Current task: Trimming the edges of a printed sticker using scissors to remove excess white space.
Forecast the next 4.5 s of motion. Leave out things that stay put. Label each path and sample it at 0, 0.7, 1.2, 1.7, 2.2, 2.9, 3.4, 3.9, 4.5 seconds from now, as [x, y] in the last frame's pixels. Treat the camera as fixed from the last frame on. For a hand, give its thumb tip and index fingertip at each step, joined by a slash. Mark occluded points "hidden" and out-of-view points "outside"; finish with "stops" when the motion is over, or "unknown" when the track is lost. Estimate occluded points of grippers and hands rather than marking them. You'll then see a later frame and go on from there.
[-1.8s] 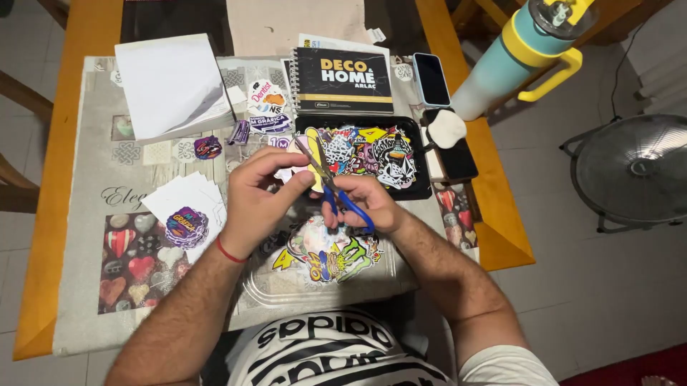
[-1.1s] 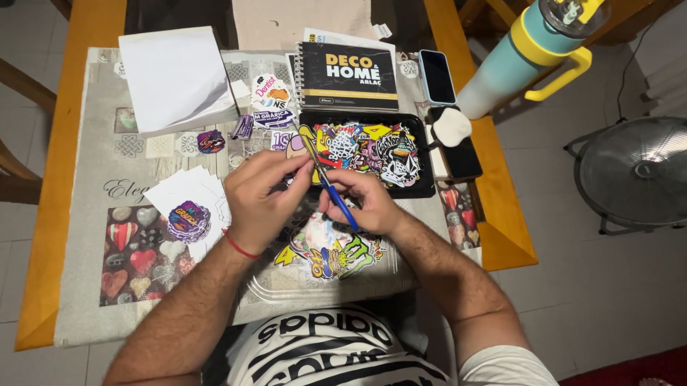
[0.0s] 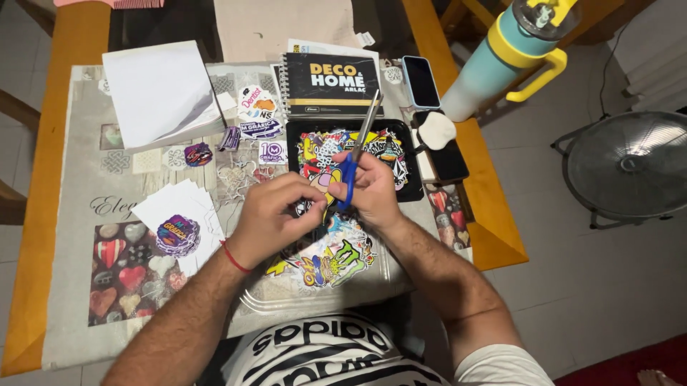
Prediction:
blue-handled scissors: [353, 158] [364, 150] [360, 151] [363, 151] [362, 152] [361, 153] [361, 151] [327, 181] [312, 199]
yellow-haired cartoon girl sticker: [325, 183] [333, 180] [326, 183] [326, 183] [326, 183] [325, 188] [310, 171] [254, 141] [241, 136]
left hand: [323, 200]/[322, 202] [285, 160]/[274, 159] [288, 174]/[272, 175] [280, 170]/[271, 172] [269, 173]/[270, 168] [295, 170]/[296, 167] [303, 174]/[303, 171] [257, 147]/[258, 145] [239, 142]/[233, 137]
right hand: [327, 187]/[336, 156] [332, 173]/[346, 148] [328, 176]/[342, 148] [331, 176]/[344, 148] [331, 176]/[344, 149] [329, 181]/[341, 153] [337, 178]/[340, 149] [323, 221]/[308, 187] [328, 235]/[305, 214]

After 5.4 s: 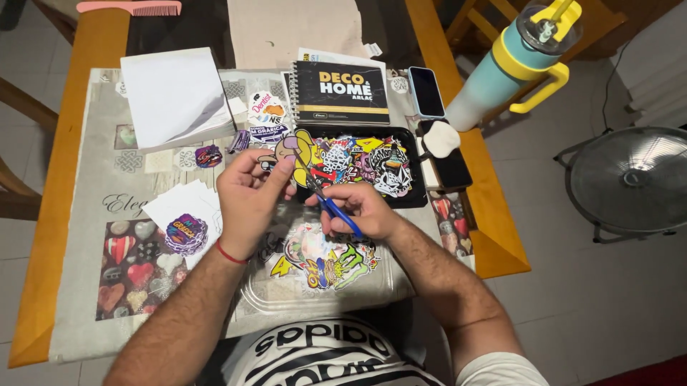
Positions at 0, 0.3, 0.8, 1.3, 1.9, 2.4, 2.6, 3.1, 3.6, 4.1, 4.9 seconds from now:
left hand: [288, 160]/[281, 156] [296, 163]/[292, 161] [299, 170]/[295, 162] [292, 173]/[280, 156] [291, 165]/[294, 160] [298, 167]/[295, 168] [296, 168]/[294, 169] [294, 167]/[294, 169] [294, 166]/[290, 177] [293, 166]/[289, 177] [302, 170]/[301, 180]
right hand: [329, 227]/[309, 206] [331, 227]/[310, 204] [334, 225]/[313, 204] [333, 227]/[311, 204] [327, 228]/[307, 206] [332, 225]/[308, 203] [336, 227]/[308, 207] [334, 229]/[308, 211] [333, 227]/[308, 209] [331, 225]/[308, 207] [332, 216]/[311, 190]

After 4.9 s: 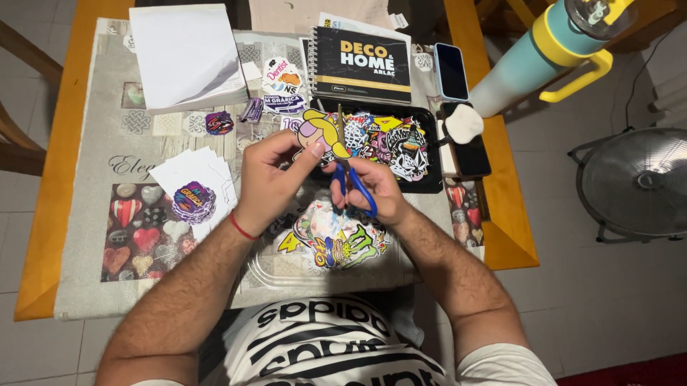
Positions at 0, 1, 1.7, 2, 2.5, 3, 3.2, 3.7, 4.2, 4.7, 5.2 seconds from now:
yellow-haired cartoon girl sticker: [320, 134] [319, 134] [315, 131] [315, 133] [315, 143] [312, 144] [312, 144] [311, 145] [310, 148] [315, 156] [314, 156]
left hand: [321, 145]/[319, 155] [322, 145]/[318, 159] [316, 142]/[312, 155] [307, 136]/[308, 142] [310, 136]/[312, 148] [306, 135]/[306, 148] [306, 134]/[306, 147] [305, 135]/[305, 147] [306, 137]/[303, 152] [311, 146]/[306, 160] [309, 147]/[304, 160]

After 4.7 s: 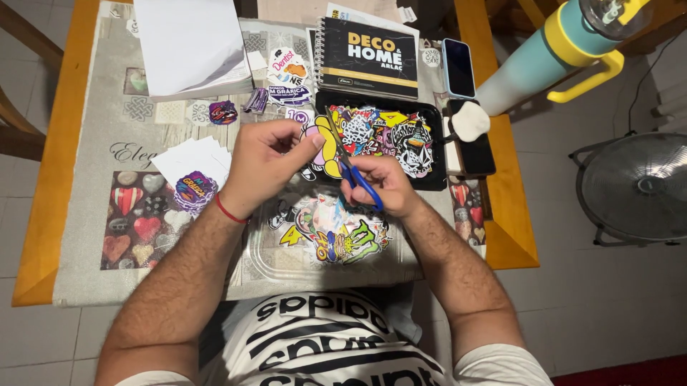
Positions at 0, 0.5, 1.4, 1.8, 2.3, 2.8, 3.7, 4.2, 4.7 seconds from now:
yellow-haired cartoon girl sticker: [322, 148] [321, 148] [323, 158] [323, 159] [324, 159] [331, 163] [355, 163] [356, 156] [355, 156]
left hand: [318, 137]/[312, 152] [316, 139]/[311, 152] [324, 148]/[313, 163] [323, 147]/[313, 161] [321, 135]/[319, 127] [324, 141]/[322, 141] [331, 156]/[332, 163] stops
right hand: [350, 192]/[332, 171] [350, 195]/[335, 172] [356, 197]/[335, 183] [351, 196]/[334, 182] [352, 196]/[334, 184] [355, 199]/[337, 188] [353, 201]/[332, 181] [349, 197]/[328, 174] [346, 195]/[336, 190]

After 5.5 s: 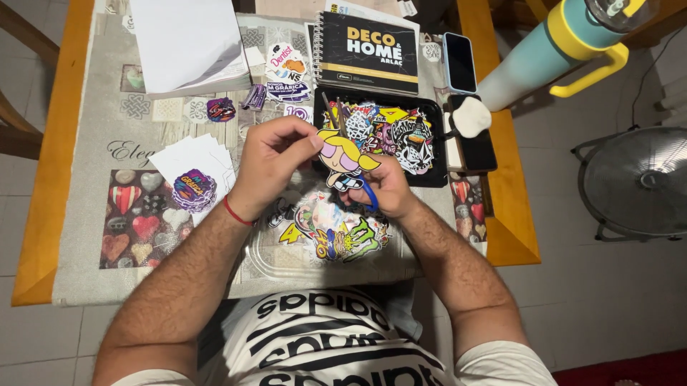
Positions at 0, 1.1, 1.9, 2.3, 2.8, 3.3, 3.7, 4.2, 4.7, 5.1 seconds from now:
yellow-haired cartoon girl sticker: [343, 157] [328, 148] [310, 138] [309, 140] [321, 142] [323, 142] [323, 141] [328, 144] [327, 139] [319, 122]
left hand: [320, 138]/[321, 144] [327, 139]/[324, 141] [313, 121]/[310, 131] [316, 121]/[312, 131] [321, 127]/[320, 133] [322, 126]/[321, 134] [321, 126]/[321, 132] [328, 132]/[327, 135] [335, 140]/[323, 125] [326, 130]/[324, 131]
right hand: [346, 194]/[345, 186] [350, 190]/[335, 172] [346, 191]/[331, 169] [345, 194]/[331, 170] [350, 191]/[334, 167] [348, 188]/[334, 166] [347, 187]/[335, 165] [348, 186]/[336, 163] [349, 180]/[337, 159] [349, 176]/[334, 148]

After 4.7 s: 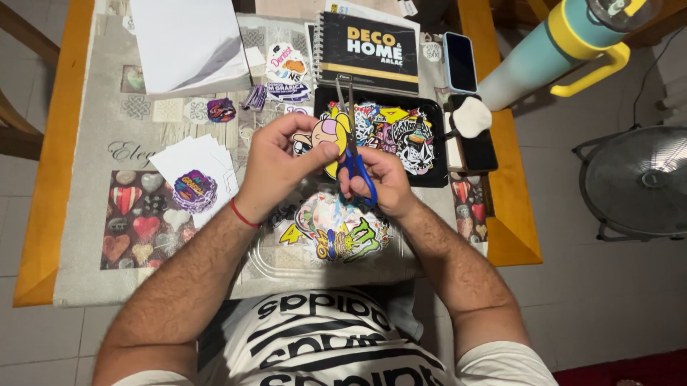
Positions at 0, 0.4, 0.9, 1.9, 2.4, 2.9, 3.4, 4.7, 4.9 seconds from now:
yellow-haired cartoon girl sticker: [327, 140] [319, 123] [323, 122] [331, 131] [326, 122] [322, 115] [313, 108] [309, 115] [309, 113]
left hand: [336, 141]/[324, 127] [327, 131]/[324, 132] [325, 131]/[320, 140] [341, 146]/[333, 154] [325, 141]/[319, 147] [321, 130]/[318, 136] [302, 115]/[309, 120] [320, 133]/[321, 140] [321, 131]/[322, 136]

